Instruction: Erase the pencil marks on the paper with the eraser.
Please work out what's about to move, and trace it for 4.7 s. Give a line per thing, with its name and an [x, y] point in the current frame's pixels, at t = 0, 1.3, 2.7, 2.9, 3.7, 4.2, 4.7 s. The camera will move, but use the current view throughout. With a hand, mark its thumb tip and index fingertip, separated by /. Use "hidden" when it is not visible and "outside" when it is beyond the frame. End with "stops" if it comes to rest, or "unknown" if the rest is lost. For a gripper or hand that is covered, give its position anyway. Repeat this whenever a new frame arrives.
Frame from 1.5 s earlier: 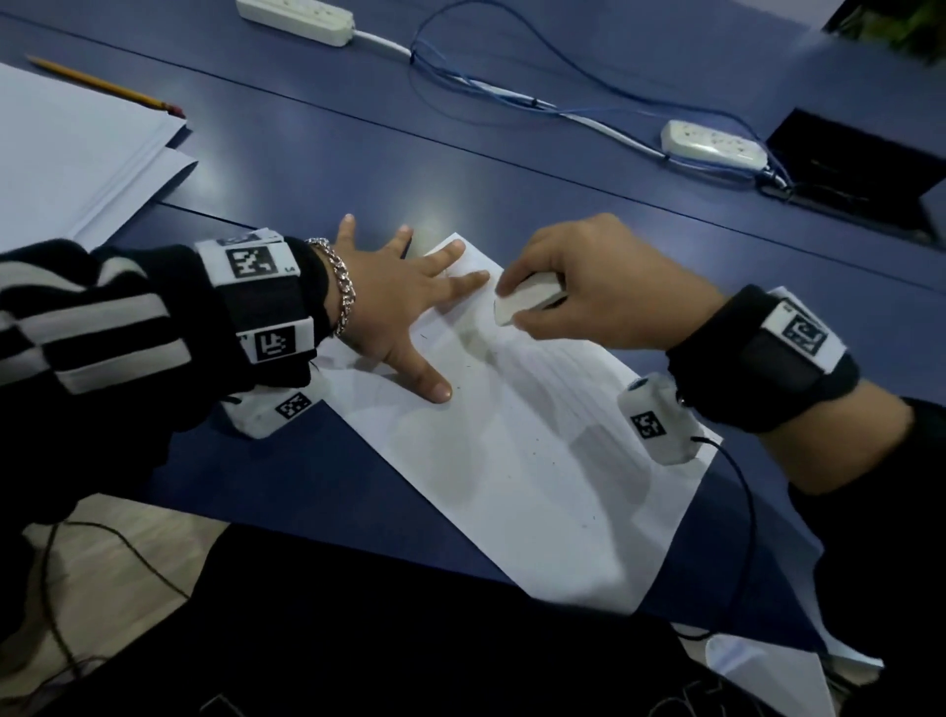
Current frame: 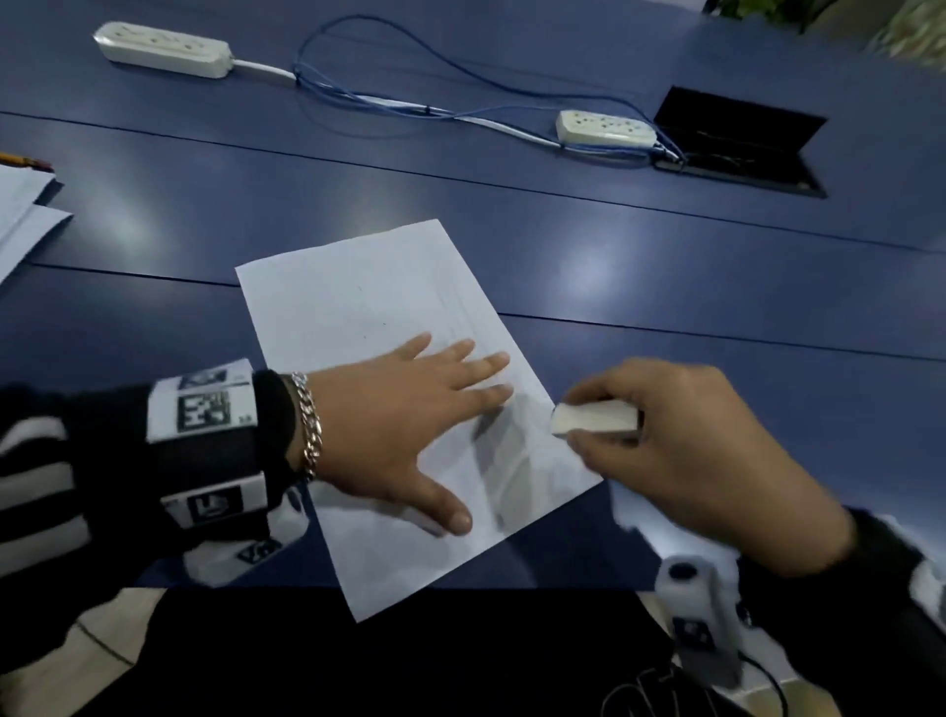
white eraser: [594, 420] [545, 469] [558, 481] [576, 483] [529, 419] [544, 393] [540, 434]
left hand: [471, 526]/[513, 381] [476, 560]/[521, 371] [493, 547]/[501, 363] [456, 565]/[502, 374] [492, 541]/[504, 356] [487, 546]/[507, 358] [487, 554]/[505, 358]
right hand: [571, 440]/[565, 415] [535, 480]/[529, 466] [543, 501]/[533, 475] [561, 514]/[544, 486] [528, 437]/[531, 425] [532, 414]/[520, 396] [530, 465]/[522, 441]

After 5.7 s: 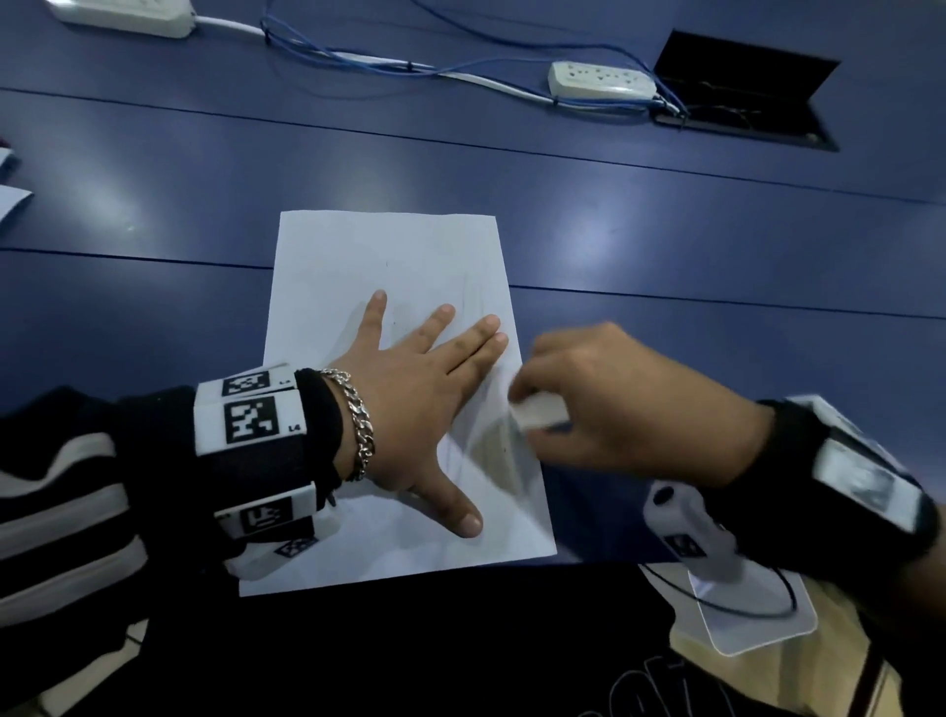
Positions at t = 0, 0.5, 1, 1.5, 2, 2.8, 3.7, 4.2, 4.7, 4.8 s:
white eraser: [541, 411] [579, 459] [514, 396] [517, 473] [509, 391] [532, 425] [503, 440] [527, 428] [545, 423] [550, 417]
left hand: [484, 533]/[498, 329] [412, 458]/[418, 293] [478, 532]/[481, 333] [477, 537]/[482, 333] [481, 537]/[482, 331] [454, 482]/[485, 321] [459, 566]/[469, 336] [473, 538]/[481, 348] [484, 464]/[483, 293] [473, 444]/[476, 276]
right hand: [534, 440]/[518, 418] [560, 483]/[545, 450] [503, 419]/[492, 392] [503, 503]/[490, 479] [498, 422]/[490, 399] [516, 450]/[501, 413] [483, 463]/[501, 439] [511, 452]/[502, 418] [523, 450]/[514, 416] [528, 440]/[516, 410]

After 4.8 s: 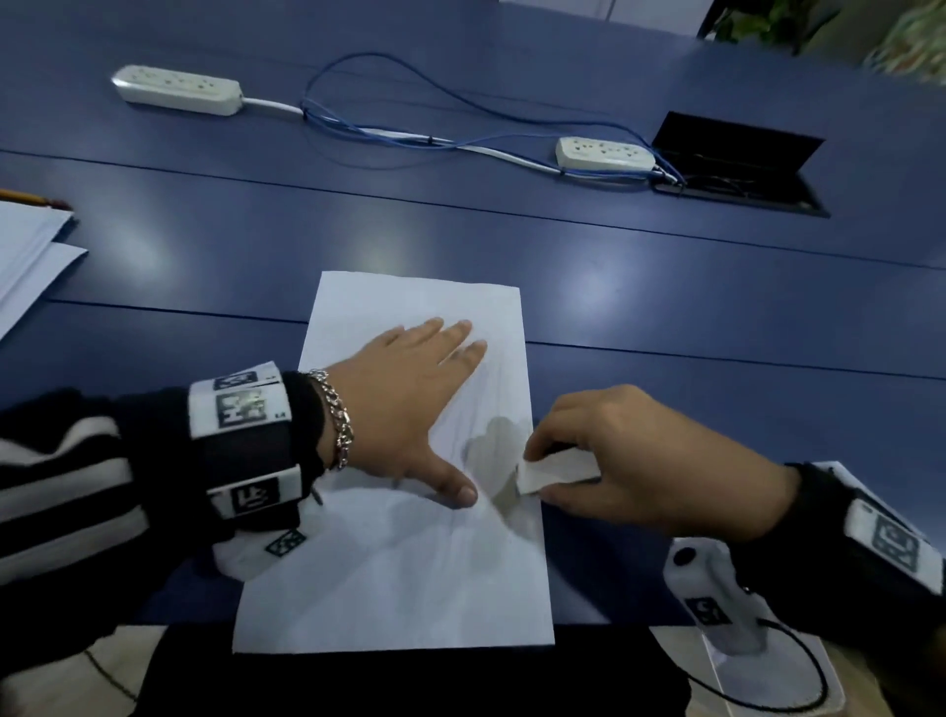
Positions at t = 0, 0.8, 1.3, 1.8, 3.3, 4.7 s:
white eraser: [559, 472] [523, 443] [525, 405] [561, 378] [524, 308] [523, 332]
left hand: [484, 497]/[488, 333] [485, 524]/[493, 342] [486, 525]/[490, 339] [475, 525]/[486, 340] [499, 450]/[489, 295] [452, 434]/[454, 302]
right hand: [537, 495]/[526, 463] [511, 464]/[509, 450] [516, 433]/[513, 420] [546, 398]/[538, 379] [514, 331]/[515, 312] [505, 347]/[507, 326]

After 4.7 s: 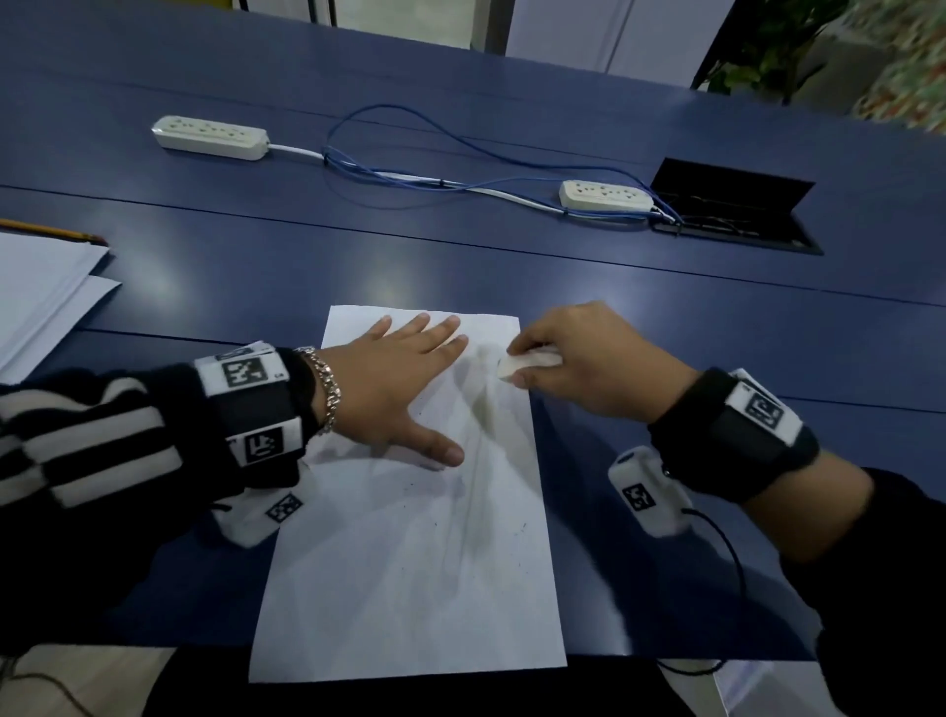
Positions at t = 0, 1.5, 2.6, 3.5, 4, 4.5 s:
white eraser: [529, 362] [516, 363] [505, 366] [520, 353] [516, 377] [569, 347]
left hand: [460, 461]/[463, 333] [497, 458]/[485, 325] [475, 480]/[472, 336] [467, 489]/[474, 333] [500, 484]/[481, 336] [473, 460]/[459, 316]
right hand: [512, 377]/[513, 357] [510, 378]/[505, 363] [490, 385]/[490, 365] [509, 365]/[507, 349] [500, 395]/[510, 381] [545, 351]/[546, 340]

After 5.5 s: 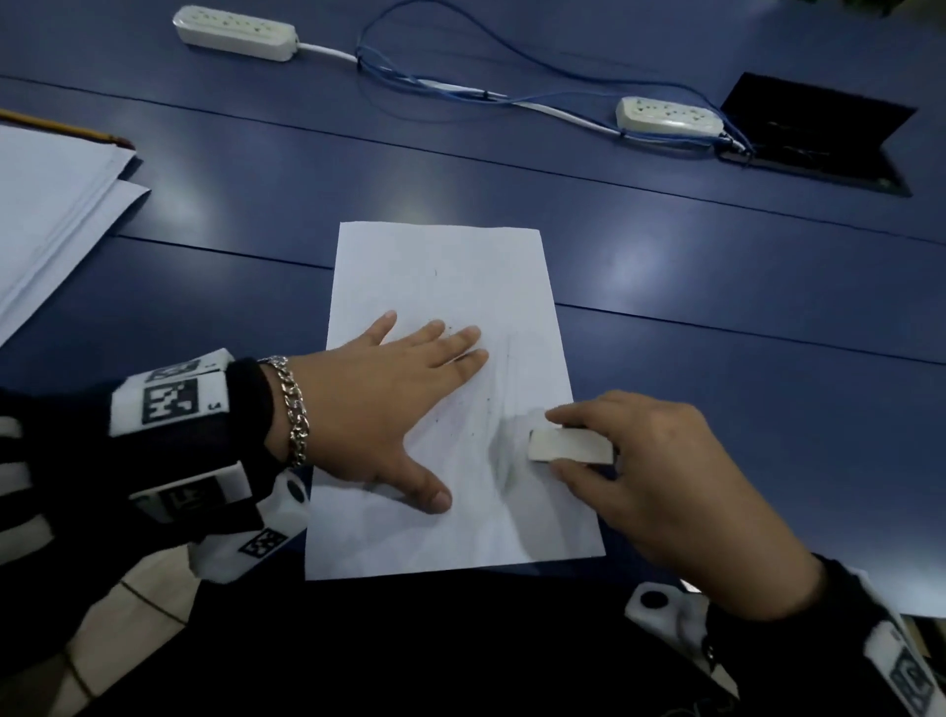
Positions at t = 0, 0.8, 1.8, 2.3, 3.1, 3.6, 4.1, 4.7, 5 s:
white eraser: [571, 446] [524, 384] [571, 411] [521, 370] [525, 409] [553, 357] [535, 316] [576, 384] [569, 350]
left hand: [450, 497]/[481, 340] [491, 510]/[481, 324] [485, 479]/[494, 317] [470, 493]/[485, 313] [466, 501]/[489, 314] [489, 438]/[498, 281] [488, 438]/[493, 273] [496, 432]/[511, 288] [497, 431]/[518, 284]
right hand: [554, 469]/[543, 426] [506, 411]/[510, 391] [550, 425]/[543, 396] [505, 391]/[502, 368] [502, 428]/[503, 407] [539, 377]/[529, 346] [522, 341]/[521, 322] [546, 399]/[545, 367] [556, 366]/[542, 342]

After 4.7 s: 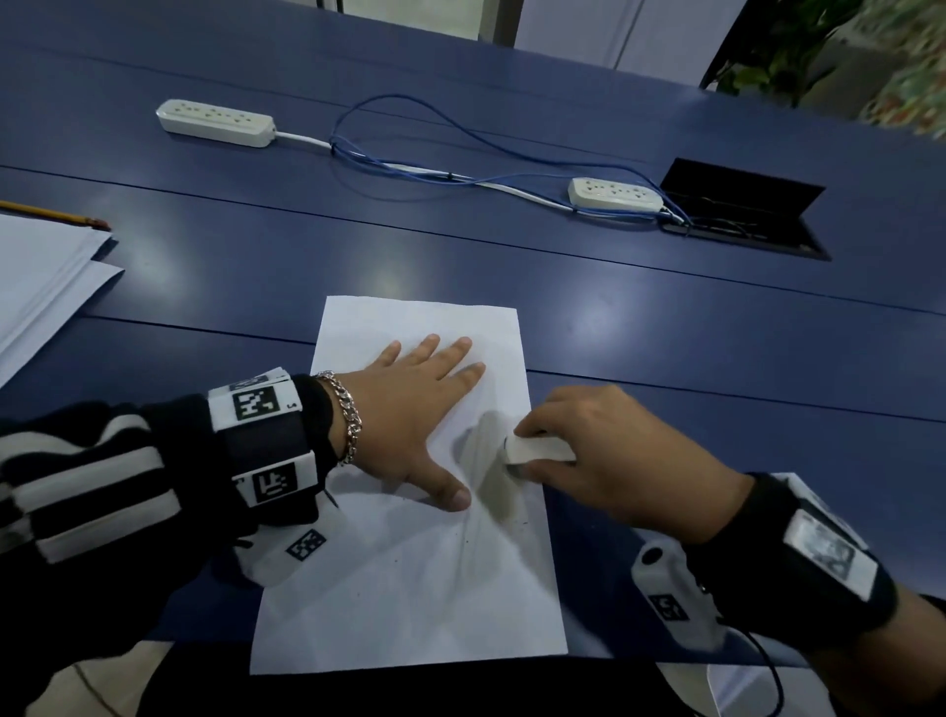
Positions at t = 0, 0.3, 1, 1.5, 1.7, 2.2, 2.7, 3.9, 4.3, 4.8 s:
white eraser: [540, 451] [531, 417] [502, 445] [521, 384] [514, 400] [498, 473] [509, 404] [494, 458] [487, 441] [471, 503]
white paper sheet with pencil marks: [417, 467] [417, 467] [417, 467] [417, 467] [417, 467] [417, 467] [414, 447] [405, 443] [404, 425] [405, 414]
left hand: [465, 502]/[477, 357] [466, 500]/[483, 353] [463, 506]/[477, 348] [464, 537]/[472, 369] [468, 545]/[474, 369] [467, 551]/[471, 370] [436, 565]/[459, 380] [440, 555]/[456, 376] [426, 574]/[449, 391] [427, 575]/[447, 391]
right hand: [511, 467]/[510, 433] [520, 434]/[506, 410] [497, 459]/[495, 448] [507, 398]/[505, 380] [504, 416]/[503, 395] [494, 487]/[499, 475] [495, 420]/[494, 399] [476, 477]/[481, 466] [469, 460]/[469, 434] [456, 520]/[453, 500]

